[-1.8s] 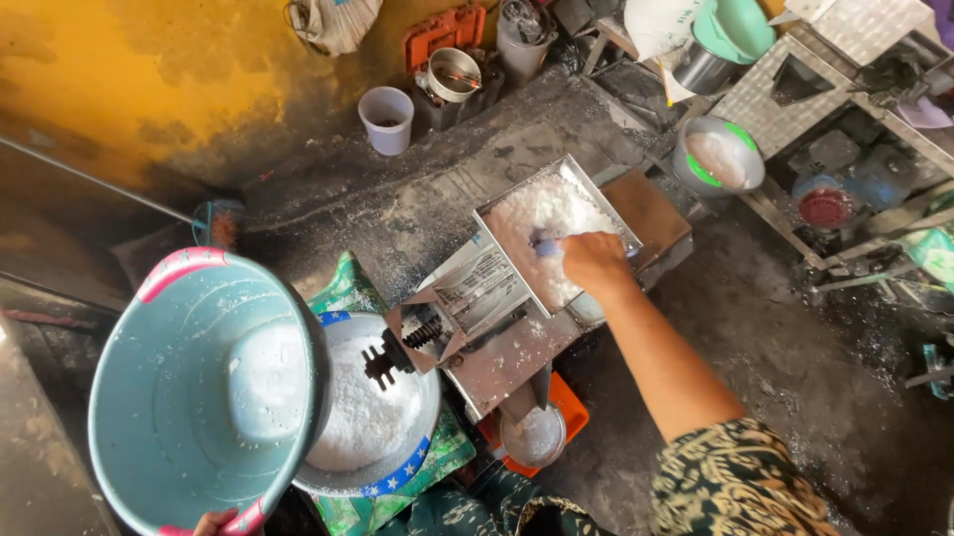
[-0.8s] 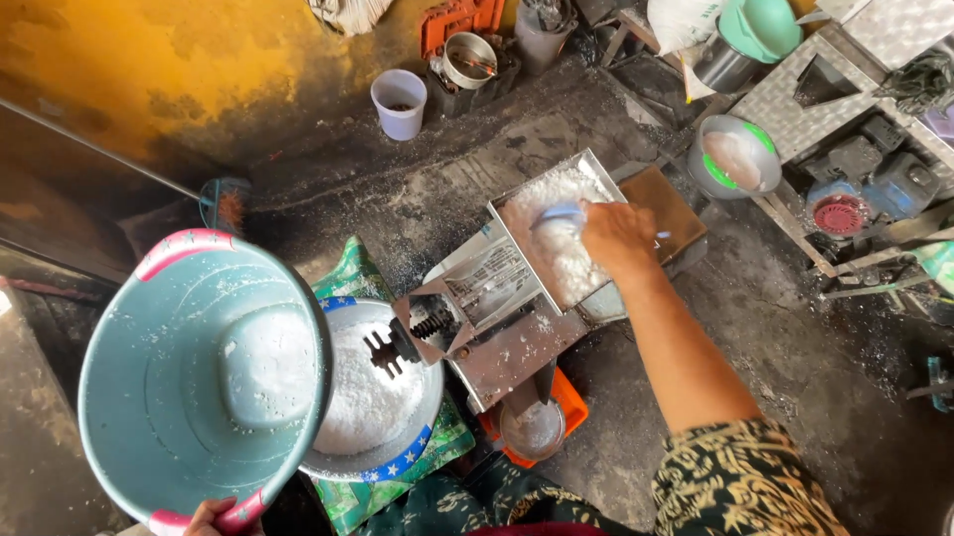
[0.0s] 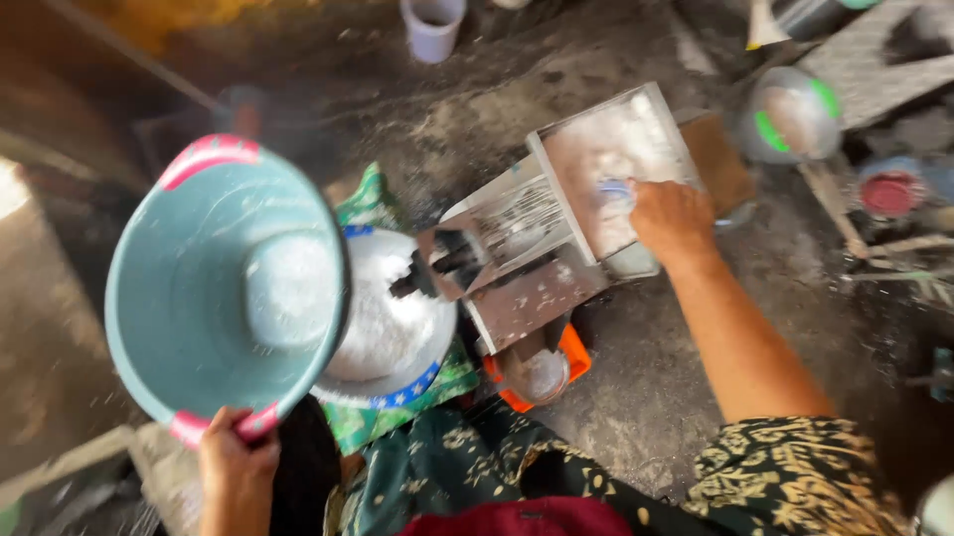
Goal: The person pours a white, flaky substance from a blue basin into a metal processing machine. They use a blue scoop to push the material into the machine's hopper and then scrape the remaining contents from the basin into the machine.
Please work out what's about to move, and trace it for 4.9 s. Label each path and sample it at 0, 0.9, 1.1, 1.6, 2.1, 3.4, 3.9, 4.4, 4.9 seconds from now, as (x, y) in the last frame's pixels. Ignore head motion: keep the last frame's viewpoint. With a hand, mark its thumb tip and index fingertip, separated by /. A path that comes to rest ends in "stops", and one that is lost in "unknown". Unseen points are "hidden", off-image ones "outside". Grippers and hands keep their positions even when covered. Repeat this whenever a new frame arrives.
light blue basin with pink handles: (228, 290) (227, 313) (223, 315) (227, 298) (242, 299) (258, 301) (197, 322) (206, 307) (225, 297)
blue plastic scoop: (616, 194) (608, 187) (636, 173) (628, 179) (621, 174) (618, 197) (624, 177) stops
left hand: (249, 409)/(232, 425) (251, 417)/(244, 437) (251, 421)/(239, 438) (248, 415)/(234, 420) (255, 435)/(234, 444) (275, 423)/(255, 436) (236, 448)/(217, 461) (236, 430)/(217, 444) (248, 419)/(233, 427)
right hand: (635, 189)/(638, 200) (645, 203)/(637, 218) (691, 176)/(655, 162) (682, 200)/(650, 174) (644, 166)/(661, 190) (662, 212)/(646, 220) (662, 175)/(648, 182) (681, 197)/(653, 187) (672, 194)/(656, 202)

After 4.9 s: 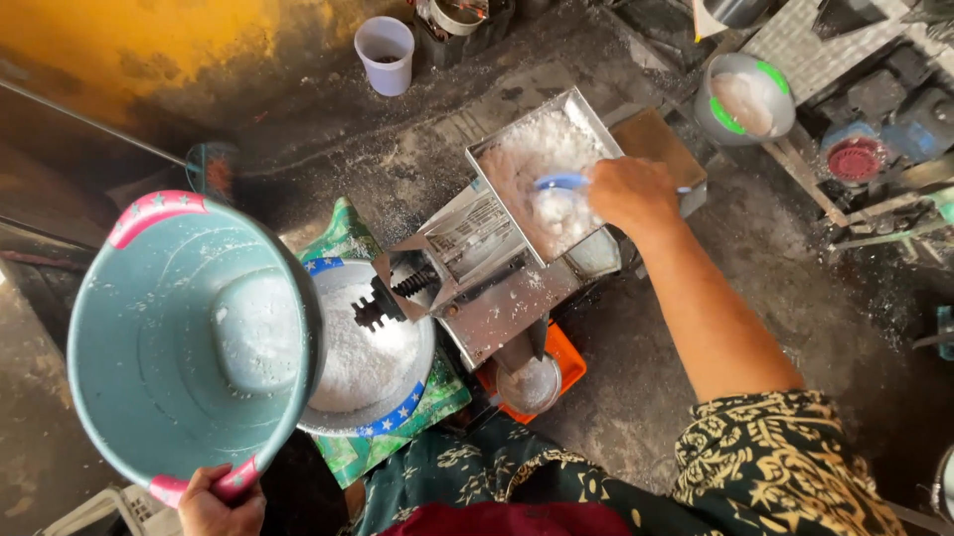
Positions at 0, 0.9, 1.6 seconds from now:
light blue basin with pink handles: (194, 347) (183, 359) (173, 367)
left hand: (228, 467)/(213, 477) (219, 479)/(199, 484) (213, 489)/(190, 493)
right hand: (610, 189)/(600, 199) (600, 185)/(590, 197) (579, 210)/(579, 223)

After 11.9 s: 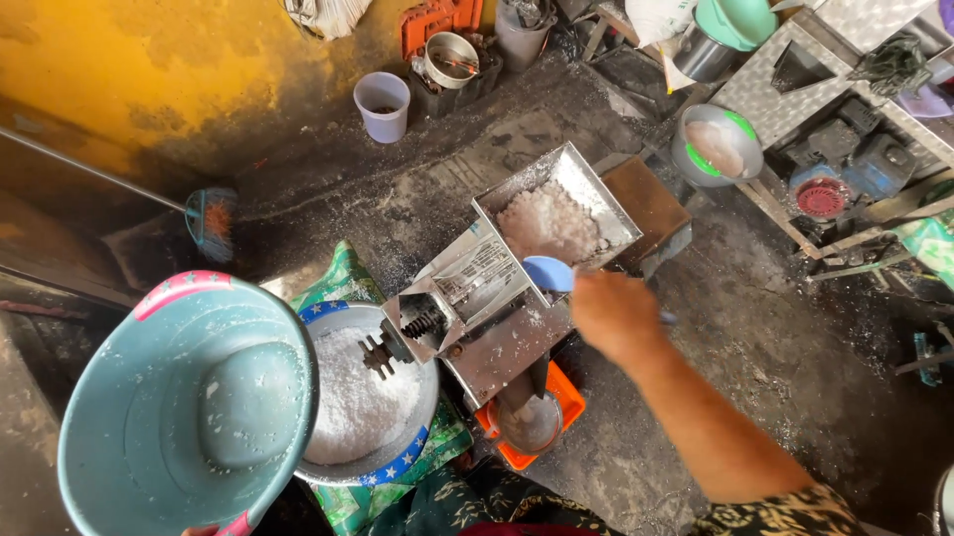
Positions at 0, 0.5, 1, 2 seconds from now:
light blue basin with pink handles: hidden (177, 420) (188, 420) (179, 448)
blue plastic scoop: (549, 274) (529, 245) (550, 229) (561, 245)
right hand: (582, 299)/(581, 311) (560, 272)/(559, 271) (569, 250)/(568, 259) (608, 267)/(589, 249)

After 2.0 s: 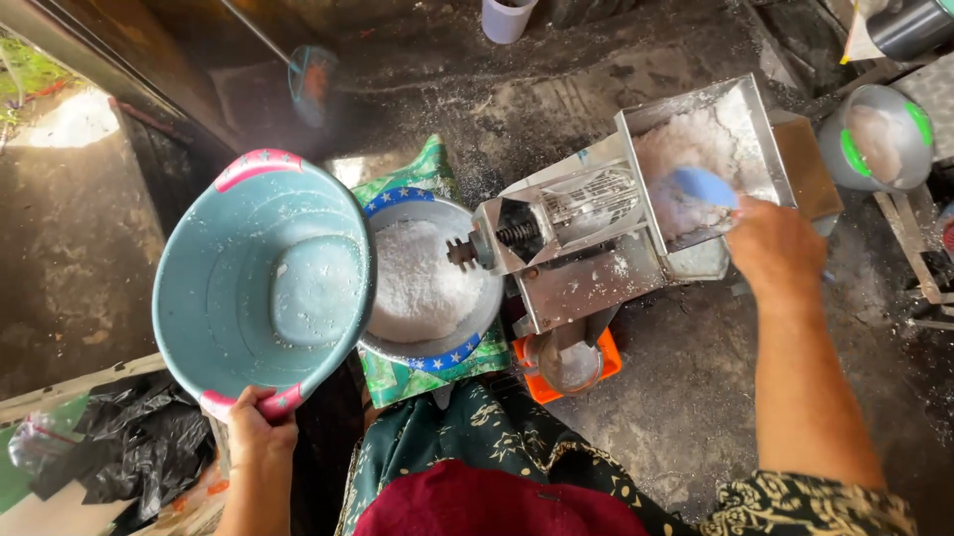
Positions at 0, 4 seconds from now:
light blue basin with pink handles: (264, 283) (493, 441)
blue plastic scoop: (702, 188) outside
left hand: (273, 392)/(252, 393) outside/(426, 532)
right hand: (753, 226)/(732, 201) outside

